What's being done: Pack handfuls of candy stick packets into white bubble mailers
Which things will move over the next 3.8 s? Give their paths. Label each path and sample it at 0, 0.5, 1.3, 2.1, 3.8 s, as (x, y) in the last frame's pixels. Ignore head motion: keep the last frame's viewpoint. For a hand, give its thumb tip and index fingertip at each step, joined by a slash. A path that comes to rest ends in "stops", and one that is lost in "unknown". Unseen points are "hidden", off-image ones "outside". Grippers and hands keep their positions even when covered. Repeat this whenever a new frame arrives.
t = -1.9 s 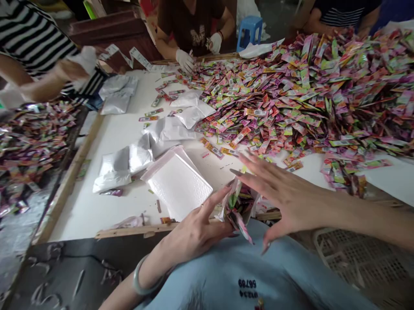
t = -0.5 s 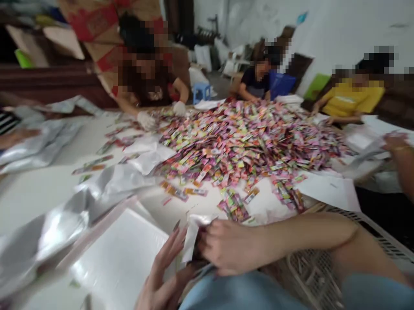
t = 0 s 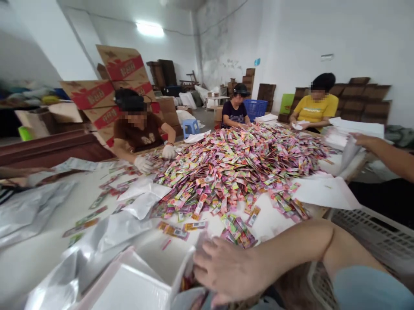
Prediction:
white bubble mailer: (189, 276) (203, 272) (203, 281) (215, 285) (58, 249)
right hand: (205, 302)/(198, 266) (209, 230)/(214, 235) (267, 214)/(261, 203) (217, 257)/(222, 255) (247, 248)/(236, 240)

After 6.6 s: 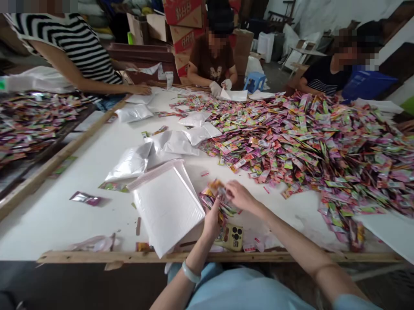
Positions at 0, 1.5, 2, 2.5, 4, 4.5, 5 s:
handful of candy stick packets: (219, 200) (224, 224) (226, 242) (224, 250) (235, 214) (234, 215) (234, 218)
left hand: (223, 197)/(218, 195) (229, 218)/(232, 215) (232, 236)/(233, 231) (232, 243)/(230, 240) (248, 224)/(235, 208) (239, 211)/(232, 204) (240, 212)/(234, 206)
right hand: (226, 193)/(224, 194) (280, 215)/(273, 216) (280, 217)/(276, 209) (262, 222)/(254, 223) (243, 219)/(239, 201) (277, 198)/(287, 195) (276, 219)/(282, 200)

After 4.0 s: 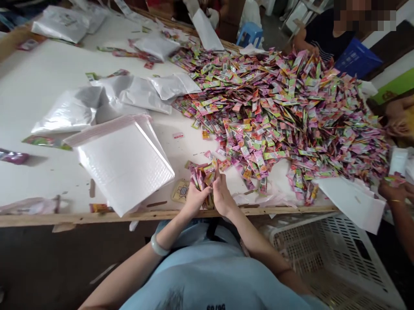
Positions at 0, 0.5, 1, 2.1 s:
left hand: (217, 186)/(206, 172) (210, 174)/(204, 168) stops
right hand: (211, 181)/(212, 166) (250, 165)/(260, 162) (247, 184)/(255, 167) (237, 191)/(236, 186)

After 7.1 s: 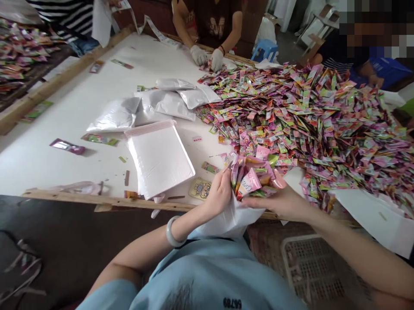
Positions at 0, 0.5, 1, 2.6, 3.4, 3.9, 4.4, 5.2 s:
white bubble mailer: hidden (218, 217) (251, 161) (252, 167) (242, 215) (230, 213) (131, 111) (131, 111)
handful of candy stick packets: (254, 177) (242, 194) (249, 161) hidden hidden hidden hidden hidden
pale adhesive backing strip: hidden hidden hidden (350, 160) (313, 191) (298, 204) stops
right hand: (243, 203)/(236, 185) (262, 226)/(271, 177) (263, 163)/(263, 131) (412, 179)/(370, 171) (270, 190)/(260, 187) (247, 187)/(250, 180) (247, 172)/(251, 165) (247, 178)/(245, 182)

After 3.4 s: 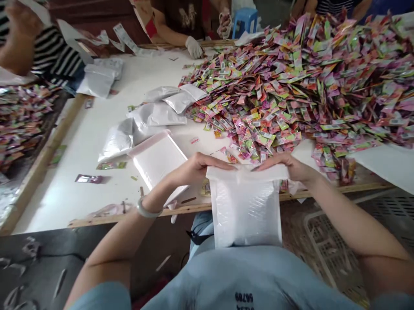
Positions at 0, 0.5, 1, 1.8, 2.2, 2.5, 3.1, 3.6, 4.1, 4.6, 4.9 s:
white bubble mailer: (246, 207) (239, 202) (120, 135) stops
handful of candy stick packets: hidden hidden hidden (229, 161) (215, 160) (223, 166) (220, 166) (232, 166) stops
pale adhesive backing strip: (320, 165) (308, 181) stops
left hand: (226, 176)/(232, 172) (219, 179)/(218, 159) (203, 157)/(206, 144) (245, 161)/(242, 164) (232, 161)/(228, 160) (233, 159)/(231, 164) (231, 165)/(228, 167) (246, 168)/(243, 169) (242, 163)/(239, 160) (245, 166)/(243, 164) (246, 166)/(243, 161)
right hand: (270, 176)/(261, 175) (248, 178)/(250, 170) (250, 161)/(254, 153) (251, 167)/(251, 171) (245, 165)/(242, 159) (242, 168)/(237, 166) (273, 166)/(275, 162) (260, 175)/(262, 169) (268, 153)/(271, 152) (261, 169)/(264, 170) (252, 169)/(255, 169)

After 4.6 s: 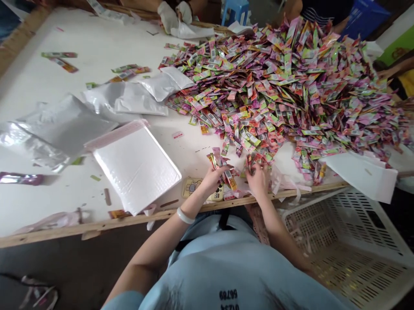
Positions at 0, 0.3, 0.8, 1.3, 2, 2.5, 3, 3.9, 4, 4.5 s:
handful of candy stick packets: (221, 167) (220, 165) (226, 172) (228, 171) (229, 168) (234, 169) (219, 158) (211, 161) stops
left hand: (233, 167)/(231, 165) (235, 167)/(232, 162) (230, 165)/(229, 166) (230, 166)/(229, 164) (235, 174)/(232, 169) (241, 184)/(238, 160) (233, 163)/(228, 159) (219, 157)/(217, 155) stops
right hand: (247, 169)/(250, 170) (239, 170)/(242, 169) (230, 177)/(231, 162) (234, 173)/(236, 161) (233, 171)/(234, 166) (231, 181)/(226, 172) (226, 176)/(222, 163) (259, 160)/(263, 154) (256, 162)/(264, 146) (257, 153)/(262, 147)

